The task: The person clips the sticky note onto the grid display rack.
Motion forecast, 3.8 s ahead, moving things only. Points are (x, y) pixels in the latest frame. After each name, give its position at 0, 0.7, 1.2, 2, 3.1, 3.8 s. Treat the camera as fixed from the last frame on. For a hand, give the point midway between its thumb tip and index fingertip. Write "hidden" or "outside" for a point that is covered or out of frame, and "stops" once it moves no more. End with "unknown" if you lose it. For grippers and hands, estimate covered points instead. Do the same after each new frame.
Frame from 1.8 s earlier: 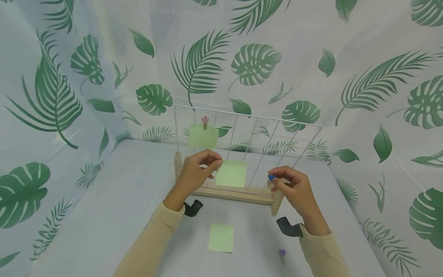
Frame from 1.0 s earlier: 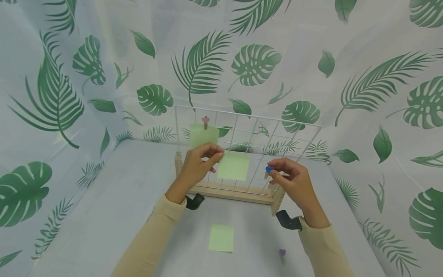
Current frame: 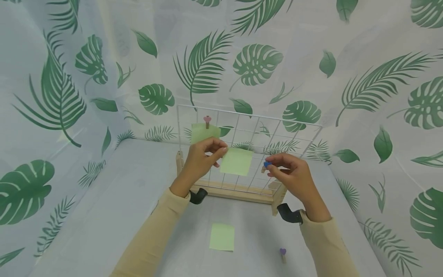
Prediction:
light green sticky note: (236, 162) (237, 158) (238, 155) (240, 151) (242, 145) (241, 143)
wooden clip with blue heart: (265, 166) (263, 161) (262, 157) (258, 151) (254, 137) (254, 128)
left hand: (234, 149) (235, 145) (236, 141) (238, 137) (240, 133) (239, 130)
right hand: (274, 165) (271, 160) (270, 155) (268, 148) (265, 135) (266, 128)

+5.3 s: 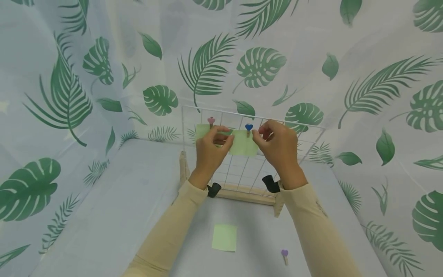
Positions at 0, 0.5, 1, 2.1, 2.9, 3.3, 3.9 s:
left hand: (239, 134) (236, 143) (237, 150) (238, 161) (238, 171) (238, 177) (237, 182)
right hand: (266, 132) (265, 145) (267, 154) (271, 164) (272, 175) (272, 181) (274, 189)

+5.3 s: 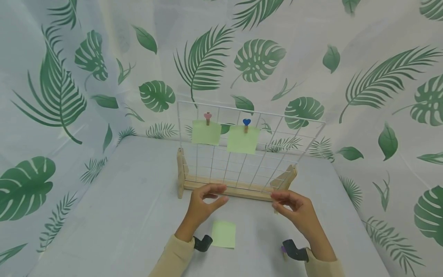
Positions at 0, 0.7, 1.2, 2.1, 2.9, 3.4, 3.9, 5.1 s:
left hand: (234, 192) (233, 196) (232, 200) (229, 206) (228, 211) (228, 215) (226, 219) (224, 222)
right hand: (279, 200) (282, 205) (285, 208) (285, 217) (288, 226) (289, 235) (287, 243) (288, 239)

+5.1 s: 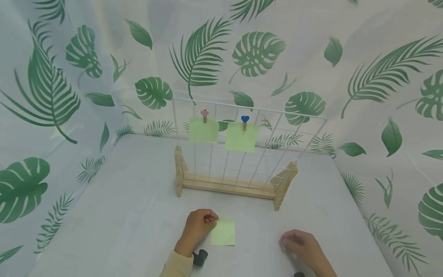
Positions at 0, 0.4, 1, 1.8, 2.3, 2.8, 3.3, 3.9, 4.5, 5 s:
light green sticky note: (223, 232) (220, 230) (228, 224) (231, 217) (234, 214) (238, 211) (242, 206) (249, 201) (253, 196) (256, 190)
wooden clip with purple heart: (282, 245) (285, 228) (285, 219) (287, 211) (289, 209) (290, 205) (291, 201) (292, 198) (295, 196) (295, 191)
left hand: (223, 221) (225, 217) (230, 210) (231, 203) (233, 199) (237, 196) (241, 191) (248, 186) (252, 181) (254, 175)
right hand: (289, 237) (291, 225) (292, 215) (293, 209) (295, 206) (296, 202) (298, 200) (298, 197) (301, 194) (301, 188)

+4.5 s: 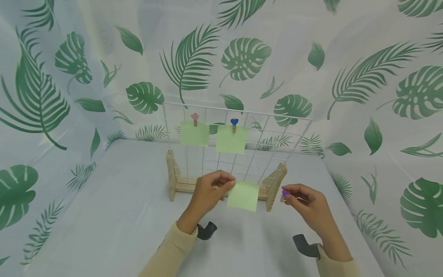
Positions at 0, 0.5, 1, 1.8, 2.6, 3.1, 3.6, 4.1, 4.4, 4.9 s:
light green sticky note: (244, 195) (246, 189) (248, 186) (253, 176) (258, 167) (261, 163) (264, 159) (265, 154) (268, 153) (271, 149)
wooden clip with purple heart: (284, 195) (284, 189) (284, 184) (286, 175) (284, 169) (283, 163) (283, 157) (284, 151) (286, 146) (288, 141)
left hand: (243, 182) (245, 176) (246, 172) (252, 161) (257, 154) (259, 149) (262, 147) (263, 143) (265, 141) (268, 136)
right hand: (290, 192) (290, 187) (291, 182) (292, 173) (291, 168) (292, 162) (293, 155) (293, 149) (295, 145) (297, 139)

